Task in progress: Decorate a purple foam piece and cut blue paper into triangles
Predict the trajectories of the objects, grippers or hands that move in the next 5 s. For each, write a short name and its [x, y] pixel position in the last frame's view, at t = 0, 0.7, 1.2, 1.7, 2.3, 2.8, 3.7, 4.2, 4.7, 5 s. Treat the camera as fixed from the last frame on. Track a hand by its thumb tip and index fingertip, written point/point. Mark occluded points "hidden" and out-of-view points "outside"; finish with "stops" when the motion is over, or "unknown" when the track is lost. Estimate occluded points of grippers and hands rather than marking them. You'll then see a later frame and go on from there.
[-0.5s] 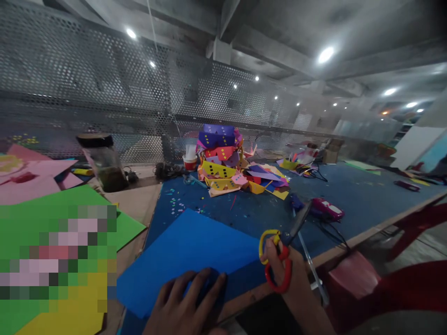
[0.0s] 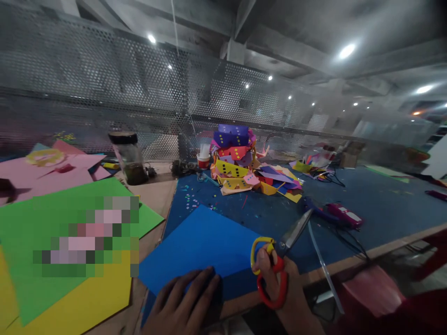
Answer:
scissors with red and yellow handles: [277, 255] [281, 251] [265, 257] [251, 262] [245, 269] [238, 274] [222, 268] [202, 271] stops
left hand: [217, 328]/[217, 280] [170, 331]/[179, 294] [169, 330]/[178, 293] [178, 334]/[176, 296] [161, 334]/[170, 297] [164, 334]/[170, 295] [160, 332]/[166, 302] [161, 334]/[164, 304] [163, 333]/[164, 303] [163, 331]/[161, 300]
right hand: [260, 251]/[256, 264] [262, 255]/[257, 265] [243, 260]/[240, 273] [228, 266]/[227, 279] [221, 267]/[219, 281] [210, 273]/[213, 289] [198, 267]/[198, 287] [178, 273]/[178, 295] unknown

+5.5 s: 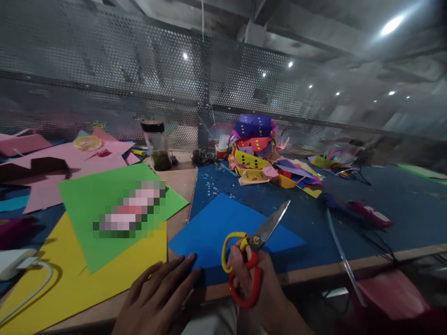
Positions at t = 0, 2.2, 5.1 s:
scissors with red and yellow handles: [253, 248] [291, 214] [287, 210]
blue paper sheet: [223, 230] [223, 230] [214, 207]
right hand: [231, 246]/[230, 261] [292, 219]/[298, 215] [261, 198]/[262, 197]

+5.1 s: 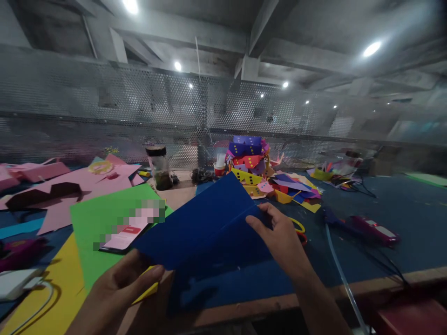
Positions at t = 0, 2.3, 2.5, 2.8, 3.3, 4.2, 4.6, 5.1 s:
blue paper sheet: [206, 225] [219, 266] [217, 258] [217, 256] stops
right hand: [248, 215]/[251, 214] [257, 264]/[255, 268] [252, 258]/[262, 270] [250, 258]/[263, 265] stops

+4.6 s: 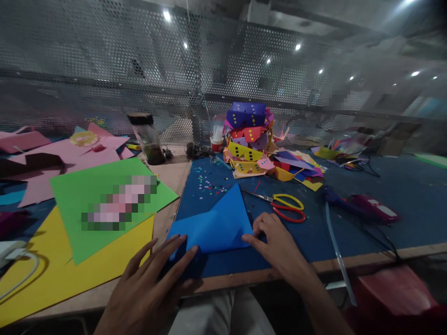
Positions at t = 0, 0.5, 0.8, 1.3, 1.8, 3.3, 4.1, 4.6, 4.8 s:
scissors with red and yellow handles: [277, 204] [277, 204] [277, 204] [277, 204] [277, 204] [273, 201] [280, 208] [249, 228] [234, 226]
left hand: [183, 274]/[196, 249] [201, 302]/[204, 253] [204, 306]/[205, 254] [208, 309]/[206, 254] [212, 310]/[211, 254] [213, 300]/[210, 255] [207, 293]/[210, 256] stops
right hand: [245, 236]/[256, 239] [245, 234]/[257, 238] [245, 232]/[256, 236] [245, 230]/[255, 237] [246, 231]/[256, 237] [278, 205]/[272, 197] [284, 213]/[285, 201] [242, 223]/[238, 232] [222, 225]/[220, 238]

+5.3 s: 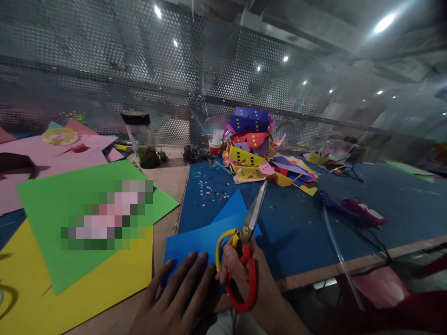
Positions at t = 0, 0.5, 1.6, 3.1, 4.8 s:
scissors with red and yellow handles: [244, 242] [246, 237] [259, 238] [272, 237] [280, 231]
right hand: [226, 242]/[225, 246] [231, 236]/[229, 241] [242, 235]/[239, 246] [252, 234]/[250, 244] [263, 230]/[262, 248]

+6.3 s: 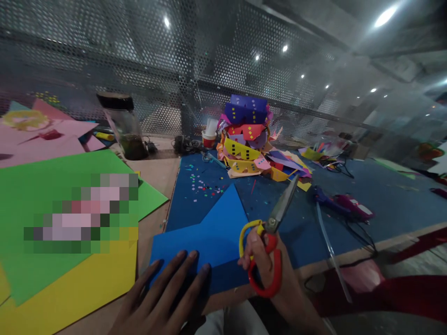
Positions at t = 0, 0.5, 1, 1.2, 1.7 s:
scissors with red and yellow handles: [269, 234] [261, 233] [239, 237] [233, 239] [226, 244]
blue paper sheet: [212, 236] [210, 237] [204, 237] stops
left hand: [206, 312]/[210, 272] [167, 315]/[175, 270] stops
right hand: [250, 232]/[247, 239] [243, 236]/[242, 252] [219, 240]/[218, 259] [214, 241]/[211, 256] [204, 248]/[205, 265]

